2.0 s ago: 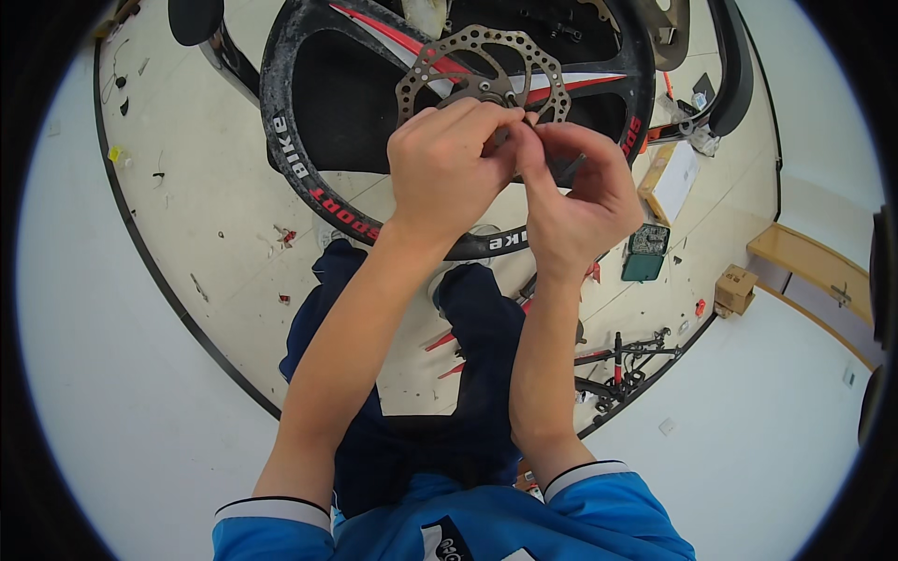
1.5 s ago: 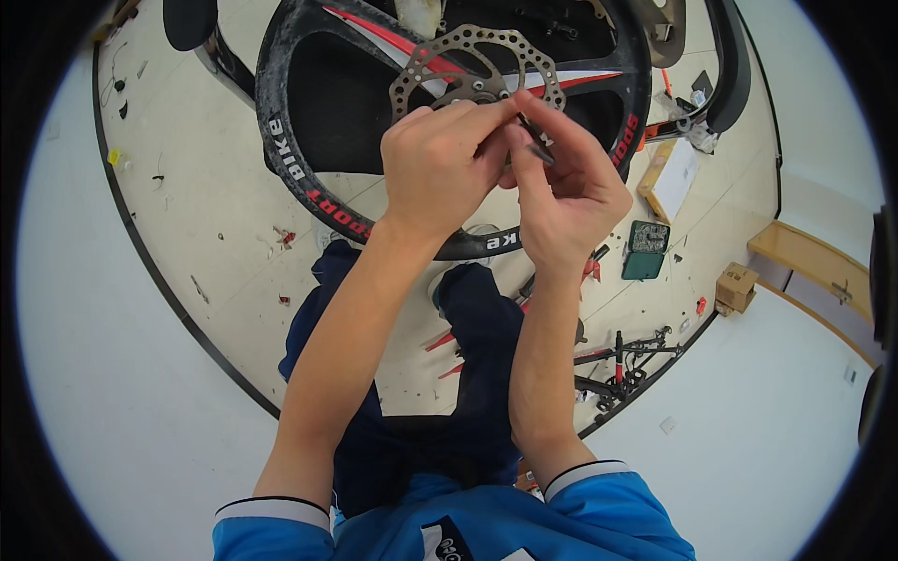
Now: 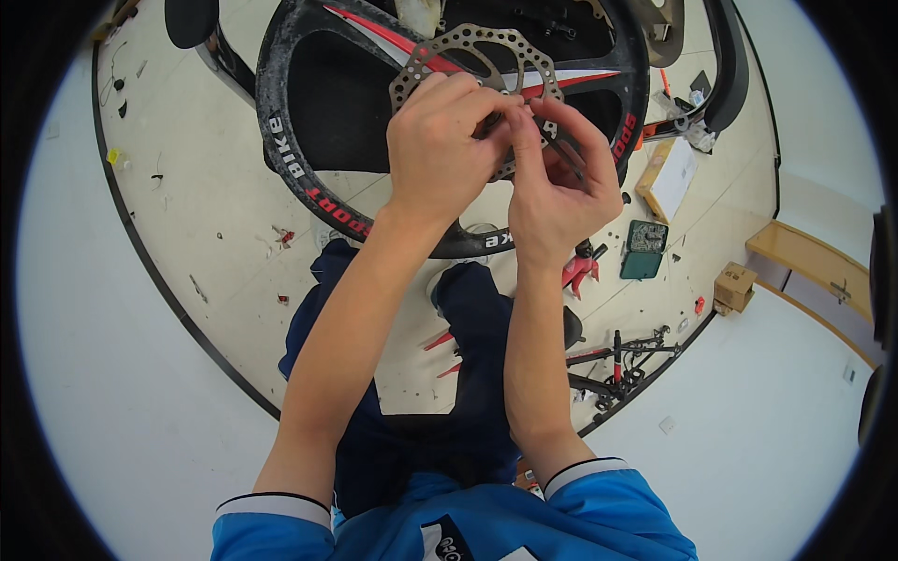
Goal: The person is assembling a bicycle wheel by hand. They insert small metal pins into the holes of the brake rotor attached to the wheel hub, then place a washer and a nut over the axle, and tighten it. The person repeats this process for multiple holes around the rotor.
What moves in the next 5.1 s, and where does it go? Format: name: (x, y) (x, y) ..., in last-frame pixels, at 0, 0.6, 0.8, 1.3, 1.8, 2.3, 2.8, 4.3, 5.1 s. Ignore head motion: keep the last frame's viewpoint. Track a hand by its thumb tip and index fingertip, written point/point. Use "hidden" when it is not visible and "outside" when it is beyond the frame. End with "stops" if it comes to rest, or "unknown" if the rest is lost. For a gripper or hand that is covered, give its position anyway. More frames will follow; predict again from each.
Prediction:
black L-shaped hex key: (550, 140) (559, 120) (556, 120) (551, 129) (550, 137) (560, 133) (552, 133) (550, 125) hidden
left hand: (513, 120)/(515, 104) (504, 108)/(503, 83) (500, 111)/(499, 90) (502, 112)/(498, 94) (507, 113)/(500, 98) (500, 114)/(500, 94) (504, 115)/(502, 94) (457, 101)/(470, 77) (528, 153)/(589, 136)
right hand: (514, 120)/(547, 97) (537, 114)/(544, 85) (536, 114)/(542, 89) (524, 117)/(534, 99) (524, 117)/(537, 88) (528, 116)/(543, 95) (519, 119)/(542, 82) (516, 109)/(517, 98) (472, 133)/(484, 114)

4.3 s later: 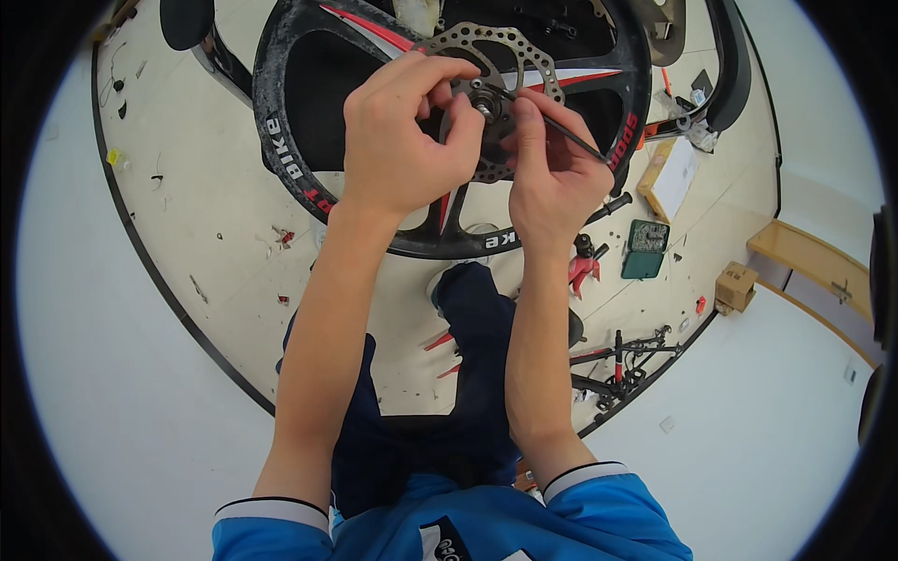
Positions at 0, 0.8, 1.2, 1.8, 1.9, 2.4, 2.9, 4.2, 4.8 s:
black L-shaped hex key: (554, 125) hidden hidden hidden hidden hidden (545, 116) (508, 85) (510, 86)
left hand: (460, 101)/(473, 77) (532, 153)/(593, 136) (559, 153)/(578, 127) (525, 111)/(540, 93) (524, 108)/(535, 87) (514, 96)/(511, 80) (467, 54)/(477, 41) (454, 89)/(436, 61) (460, 82)/(438, 61)
right hand: (520, 108)/(520, 97) (476, 133)/(487, 114) (466, 150)/(481, 128) (464, 128)/(476, 110) (471, 120)/(483, 107) (463, 123)/(471, 105) (517, 100)/(499, 100) (503, 96)/(530, 93) (503, 101)/(532, 98)

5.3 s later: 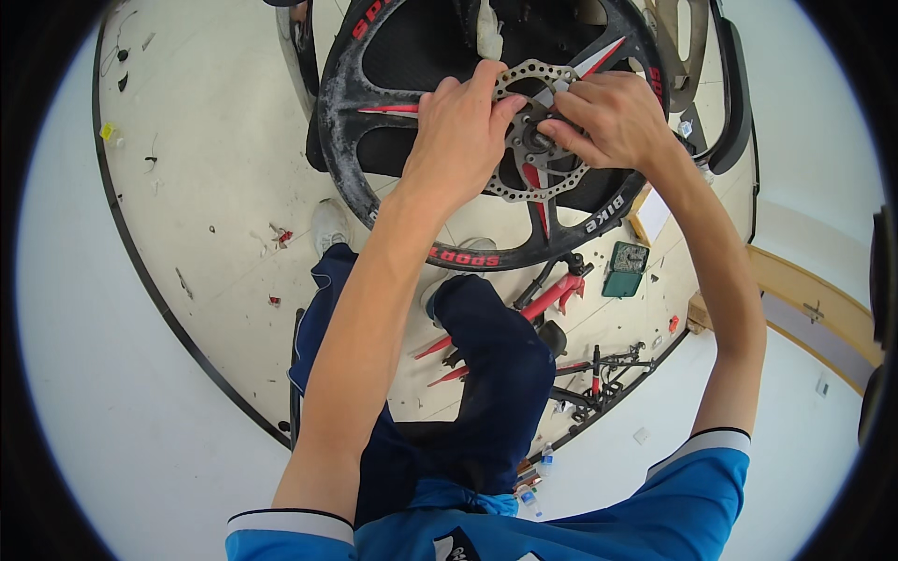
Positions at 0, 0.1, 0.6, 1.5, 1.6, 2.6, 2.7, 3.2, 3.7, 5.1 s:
black L-shaped hex key: hidden hidden hidden (597, 150) (595, 151) (583, 158) (578, 158) (573, 162) (568, 157) (566, 178)
left hand: (517, 101)/(503, 78) (517, 102)/(504, 77) (518, 107)/(510, 82) (491, 102)/(497, 68) (493, 104)/(500, 71) (498, 103)/(500, 75) (498, 102)/(500, 75) (515, 144)/(544, 125) (518, 141)/(538, 117) (521, 149)/(533, 134)
right hand: (543, 126)/(581, 117) (541, 126)/(582, 113) (531, 132)/(563, 91) (577, 134)/(571, 126) (577, 136)/(570, 130) (558, 142)/(559, 135) (555, 142)/(556, 132) (544, 143)/(563, 136) (540, 147)/(554, 128) (538, 150)/(559, 140)

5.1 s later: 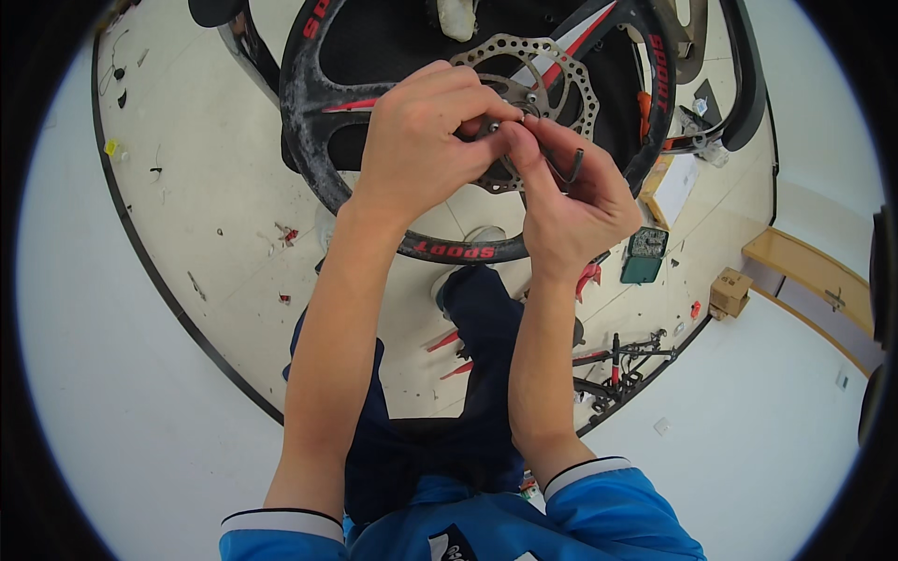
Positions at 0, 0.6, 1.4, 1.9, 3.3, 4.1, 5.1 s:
black L-shaped hex key: (550, 161) (558, 153) (569, 147) (570, 145) (563, 157) (556, 150) (563, 145)
left hand: (498, 132)/(509, 115) (504, 130)/(507, 112) (503, 125)/(511, 107) (490, 113)/(500, 93) (492, 118)/(505, 95) (496, 117)/(497, 102) (499, 121)/(499, 110)
right hand: (514, 132)/(537, 119) (522, 129)/(552, 108) (526, 131)/(548, 118) (536, 131)/(556, 120) (515, 129)/(545, 134) (522, 129)/(533, 109) (524, 125)/(541, 112)

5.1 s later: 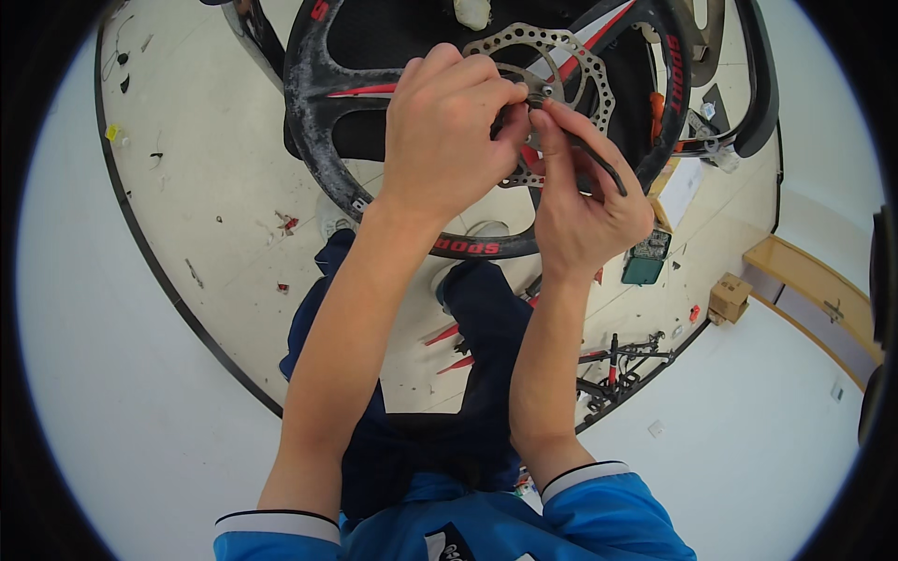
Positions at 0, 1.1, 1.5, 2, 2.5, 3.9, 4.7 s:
black L-shaped hex key: (578, 142) (572, 137) (576, 140) (579, 116) (582, 119) (563, 107) (590, 138)
left hand: (513, 114)/(514, 103) (510, 107)/(526, 93) (508, 114)/(533, 98) (511, 108)/(537, 93) (522, 110)/(547, 100) (531, 101)/(539, 88) (505, 119)/(537, 98)
right hand: (539, 119)/(558, 107) (535, 112)/(559, 95) (534, 117)/(559, 107) (555, 120)/(565, 97) (540, 118)/(571, 87) (590, 124)/(614, 107) (617, 136)/(636, 114)

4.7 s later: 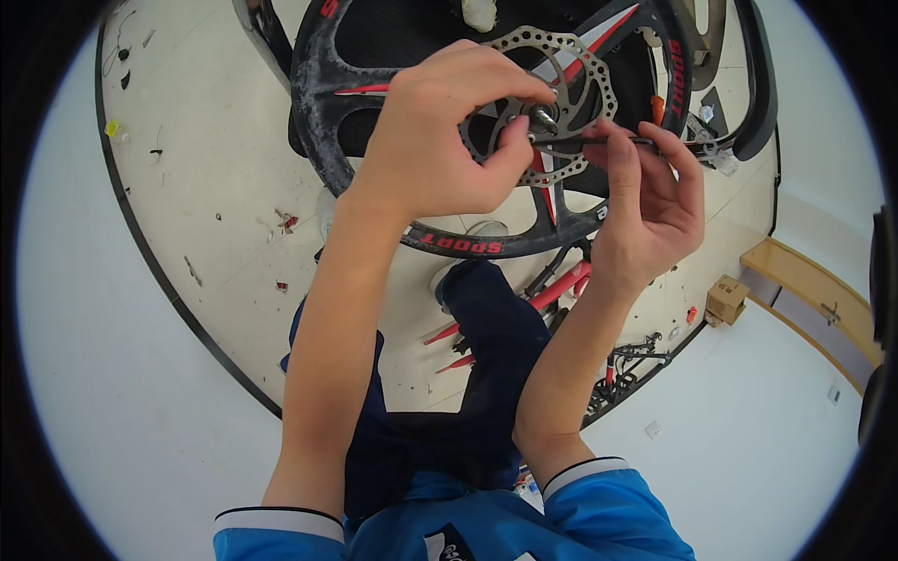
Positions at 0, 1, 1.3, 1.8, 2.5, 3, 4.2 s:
black L-shaped hex key: (593, 140) (599, 128) (636, 127) (619, 115) (579, 130) (566, 124) hidden
black and red bicycle wheel with brake rotor: (518, 98) (522, 99) (520, 98) (520, 99) (517, 97) (521, 99) (460, 88)
left hand: (511, 120)/(542, 100) (500, 106)/(552, 90) (492, 115)/(559, 89) (509, 110)/(553, 92) (532, 110)/(556, 89) (537, 110)/(558, 91) (252, 127)/(244, 126)
right hand: (620, 139)/(638, 117) (626, 116)/(632, 106) (680, 134)/(686, 131) (657, 127)/(668, 122) (599, 128)/(601, 100) (586, 130)/(582, 111) (320, 198)/(297, 151)

